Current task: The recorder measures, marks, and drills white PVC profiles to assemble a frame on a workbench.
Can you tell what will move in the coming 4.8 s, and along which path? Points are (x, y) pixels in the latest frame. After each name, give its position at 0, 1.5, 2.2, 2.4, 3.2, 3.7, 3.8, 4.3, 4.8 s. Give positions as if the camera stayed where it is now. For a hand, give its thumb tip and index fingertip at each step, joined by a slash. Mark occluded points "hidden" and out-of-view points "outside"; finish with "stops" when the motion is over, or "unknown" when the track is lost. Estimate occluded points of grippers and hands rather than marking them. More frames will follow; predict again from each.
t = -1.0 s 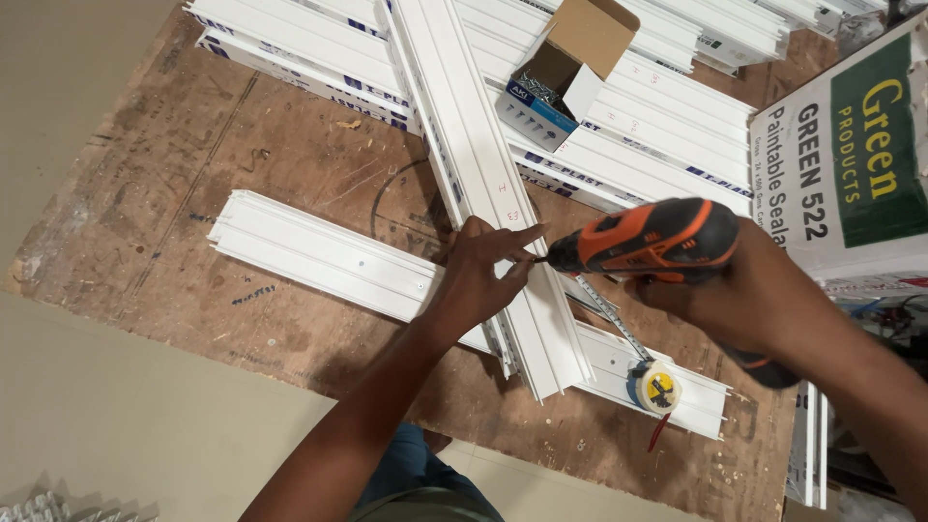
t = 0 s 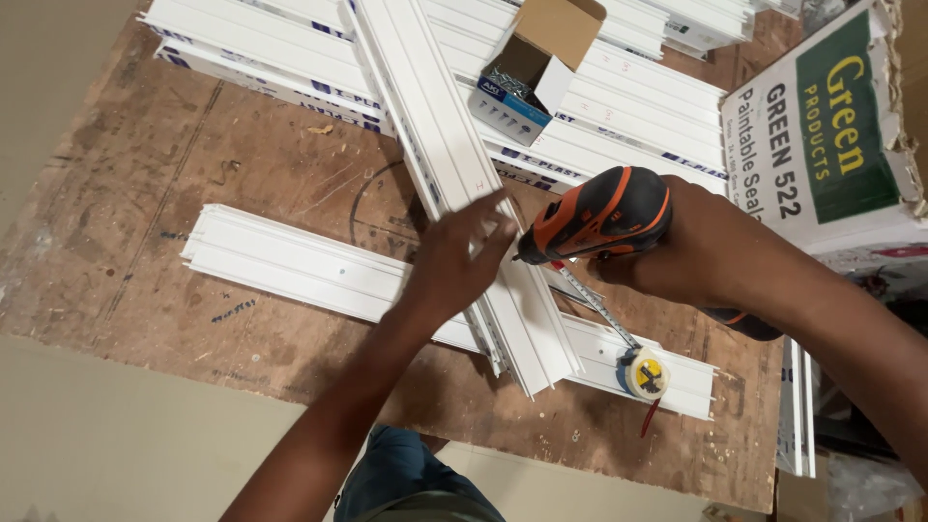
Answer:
orange and black cordless drill: (606, 218) (618, 219) (613, 216) (608, 216) (603, 222) (606, 222) (612, 226) (609, 229) (631, 214)
left hand: (510, 235)/(513, 186) (669, 184)/(684, 181) (663, 181)/(665, 188) (659, 185)/(660, 188) (639, 200)/(655, 187) (523, 235)/(519, 208) (443, 299)/(439, 295) (404, 351)/(406, 339) (423, 347)/(426, 334)
right hand: (587, 272)/(561, 227) (581, 271)/(585, 233) (579, 270)/(582, 231) (579, 269)/(585, 231) (575, 276)/(584, 234) (594, 276)/(572, 230) (597, 278)/(554, 243) (601, 284)/(556, 242) (610, 272)/(572, 230)

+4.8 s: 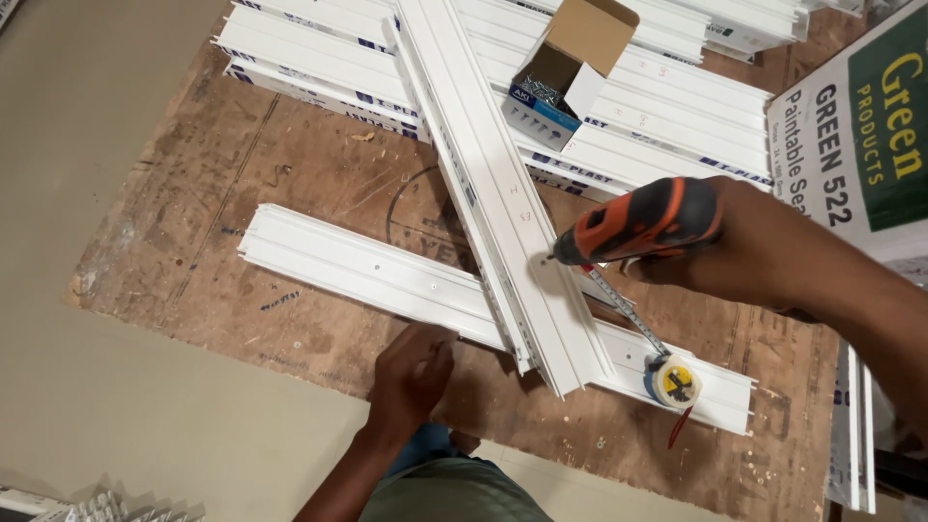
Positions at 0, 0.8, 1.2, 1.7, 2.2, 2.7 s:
orange and black cordless drill: (650, 222) (622, 149) (613, 156) (607, 158) (600, 147) (606, 145)
left hand: (446, 347)/(450, 334) (509, 197)/(514, 162) (508, 209)/(521, 167) (495, 216)/(525, 163) (547, 102)/(578, 84) (599, 92)/(637, 116)
right hand: (627, 278)/(591, 237) (591, 199)/(574, 161) (590, 202)/(576, 174) (595, 209)/(601, 194) (577, 198)/(580, 167) (582, 204)/(594, 166)

